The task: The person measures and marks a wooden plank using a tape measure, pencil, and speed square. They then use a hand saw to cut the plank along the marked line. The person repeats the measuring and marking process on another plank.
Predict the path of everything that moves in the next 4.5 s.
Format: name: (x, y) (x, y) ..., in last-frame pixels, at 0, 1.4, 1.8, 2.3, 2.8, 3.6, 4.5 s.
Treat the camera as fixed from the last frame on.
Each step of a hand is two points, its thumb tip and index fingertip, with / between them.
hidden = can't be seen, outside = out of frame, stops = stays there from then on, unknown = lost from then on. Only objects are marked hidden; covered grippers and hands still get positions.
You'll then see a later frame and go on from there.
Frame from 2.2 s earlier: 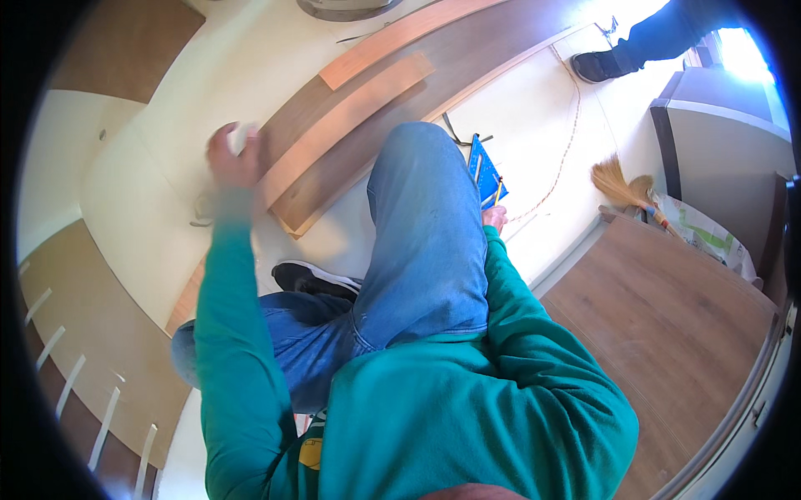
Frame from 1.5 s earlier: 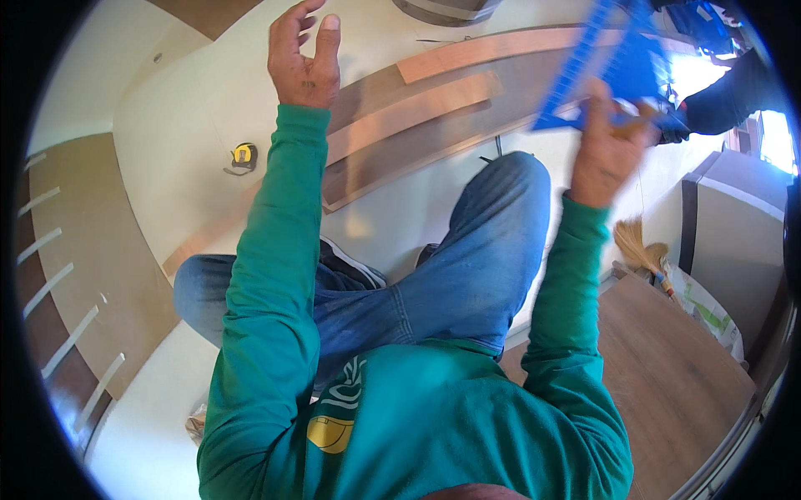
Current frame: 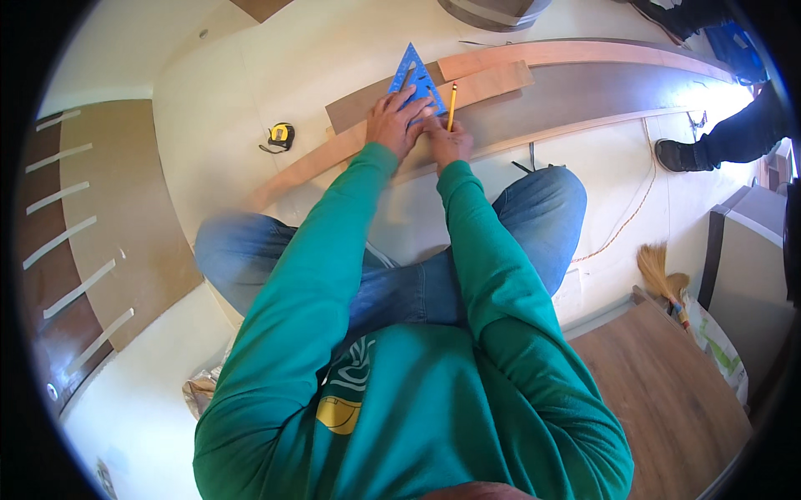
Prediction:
blue speed square: (414, 82) (416, 100) stops
yellow pencil: (452, 107) (451, 82) (449, 81) (450, 82) (448, 83) (444, 89) (445, 90)
left hand: (424, 127)/(426, 101) (421, 139)/(423, 118) (423, 138)/(419, 113) (418, 140)/(406, 113) (420, 140)/(411, 113) (421, 141)/(416, 115) (422, 140)/(419, 115)
right hand: (432, 119)/(439, 124) (456, 122)/(458, 96) (455, 122)/(456, 95) (454, 121)/(454, 94) (453, 120)/(454, 95) (445, 118)/(447, 99) (448, 118)/(450, 100)

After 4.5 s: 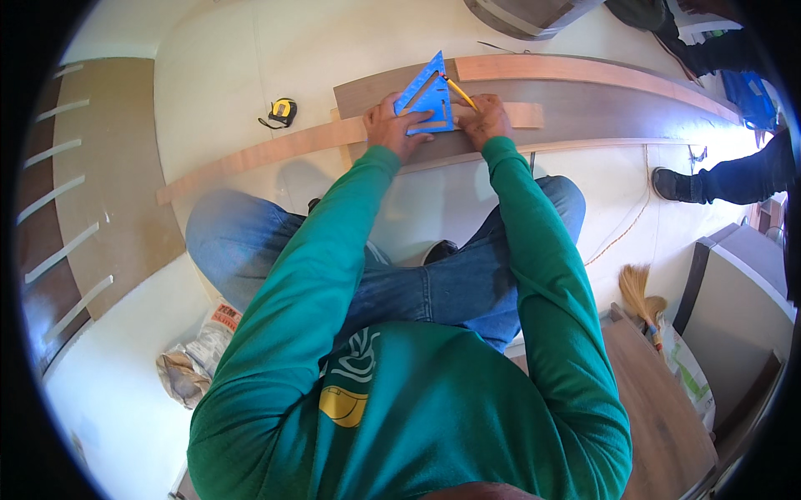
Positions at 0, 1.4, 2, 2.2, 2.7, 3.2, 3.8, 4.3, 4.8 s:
yellow pencil: (459, 92) (461, 91) (494, 120) (483, 123) (479, 131) (484, 121) (483, 135) (479, 127) (525, 99)
right hand: (457, 121)/(462, 103) (460, 107)/(466, 98) (466, 110)/(472, 110) (463, 114)/(469, 113) (461, 124)/(467, 124) (464, 114)/(469, 114) (463, 129)/(468, 129) (461, 119)/(468, 123) (506, 113)/(502, 118)

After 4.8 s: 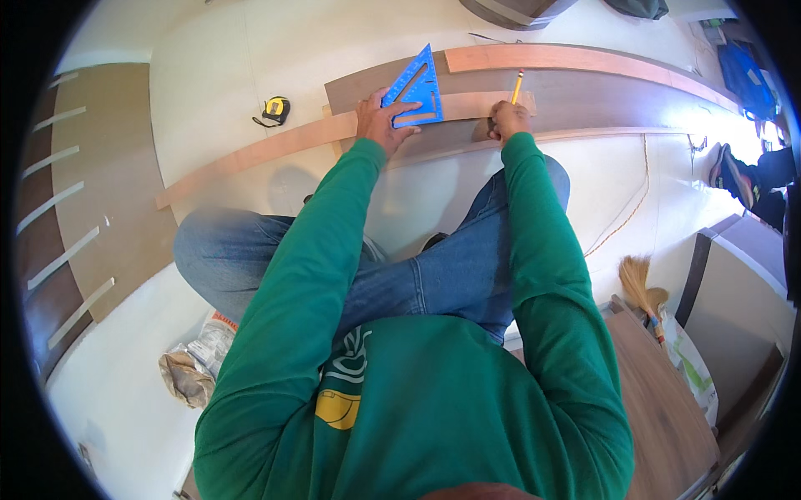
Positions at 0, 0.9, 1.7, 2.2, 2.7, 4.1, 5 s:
blue speed square: (417, 90) (418, 63) (557, 186) (564, 182) stops
yellow pencil: (516, 89) (512, 61) (584, 217) (559, 192) hidden (567, 210) (567, 210)
narrow light wooden plank: (343, 125) (331, 137) (349, 125) (344, 127) (395, 115) hidden (464, 104)
left hand: (415, 132)/(414, 106) (431, 106)/(391, 65) (345, 134)/(316, 118) (306, 131)/(309, 152) (309, 121)/(314, 124) unknown
right hand: (496, 103)/(493, 108) (486, 67)/(473, 83) (578, 206)/(566, 208) (558, 195)/(569, 201) (509, 103)/(500, 80) (426, 107)/outside (538, 91)/(513, 81)

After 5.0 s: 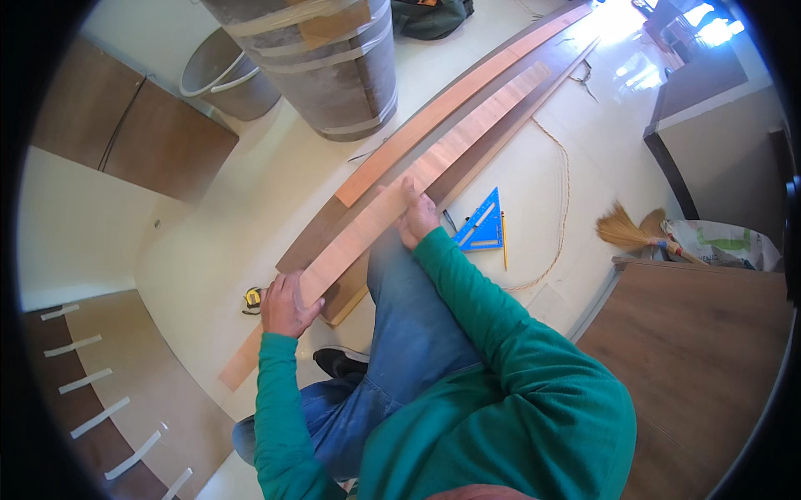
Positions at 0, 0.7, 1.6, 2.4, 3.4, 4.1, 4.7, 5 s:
narrow light wooden plank: (369, 225) (358, 224) (413, 167) (427, 157) (410, 156) (413, 163) (397, 191) (385, 193)
left hand: (322, 306)/(296, 271) (331, 286)/(311, 262) (327, 268)/(316, 246) (331, 248)/(319, 241) (318, 247)/(304, 242) (326, 248)/(316, 242) (340, 248)/(330, 241) (341, 271)/(328, 251)
right hand: (411, 175)/(395, 179) (522, 258)/(521, 261) (475, 248)/(487, 241) unknown

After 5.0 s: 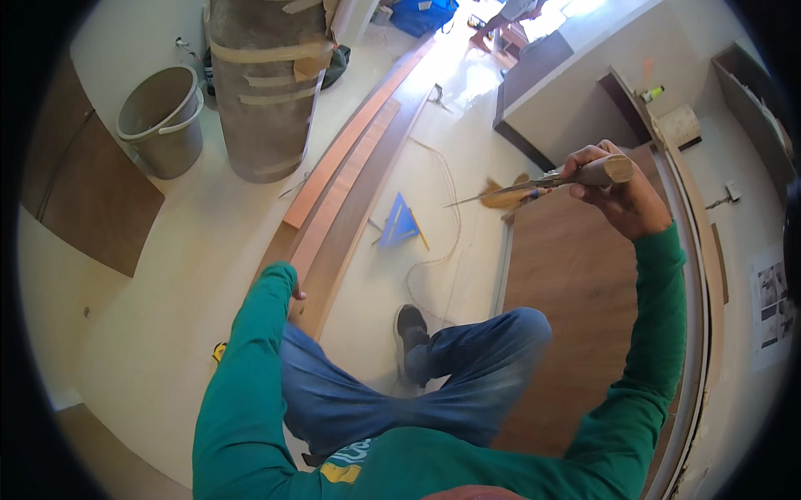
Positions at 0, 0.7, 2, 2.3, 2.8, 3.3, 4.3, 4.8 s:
narrow light wooden plank: (325, 215) (322, 219) (309, 244) (318, 245) (317, 236) (303, 267) stops
hand saw with wooden handle: (544, 182) (593, 279) (652, 282) (625, 257) (494, 220) (414, 227) (316, 275) (287, 298)
left hand: (302, 299)/(279, 289) (275, 291)/(258, 278) (289, 312)/(275, 294) (295, 309)/(277, 288) (291, 299)/(273, 285) (266, 320)/(236, 310) (215, 343)/(216, 346) (135, 339)/(126, 332)
right hand: (570, 193)/(570, 177) (655, 302)/(662, 283) (687, 339)/(672, 302) (659, 347)/(654, 299) (525, 309)/(513, 318) (449, 319)/(444, 319) (370, 322)/(359, 305) (337, 333)/(327, 325)

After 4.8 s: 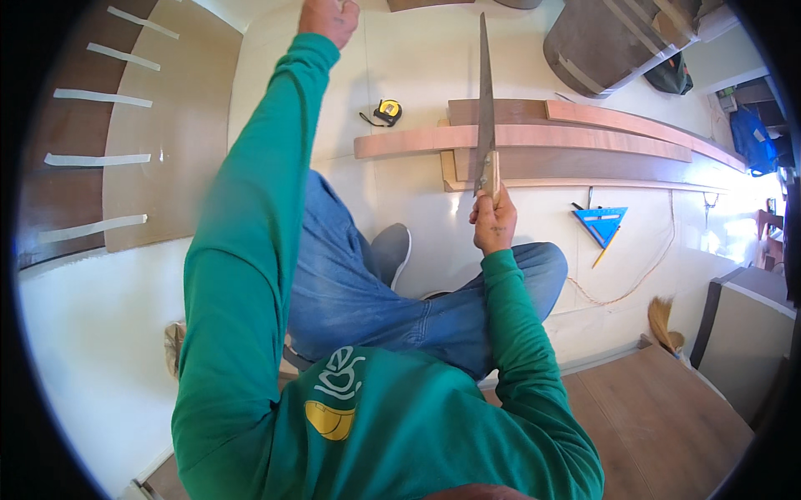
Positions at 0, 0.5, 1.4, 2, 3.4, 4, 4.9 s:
hand saw with wooden handle: (486, 125) (467, 134) (483, 125) (727, 293) (746, 256) hidden (462, 136)
left hand: outside (391, 75)/(399, 74) (437, 108)/(427, 102) (454, 109)/(453, 97) (435, 82)/(427, 96) (451, 128)/(438, 112) (430, 110)/(420, 115)
right hand: (480, 192)/(481, 179) (455, 190)/(464, 176) (447, 209)/(472, 198) (485, 330)/(511, 328) (590, 499)/(600, 374) unknown

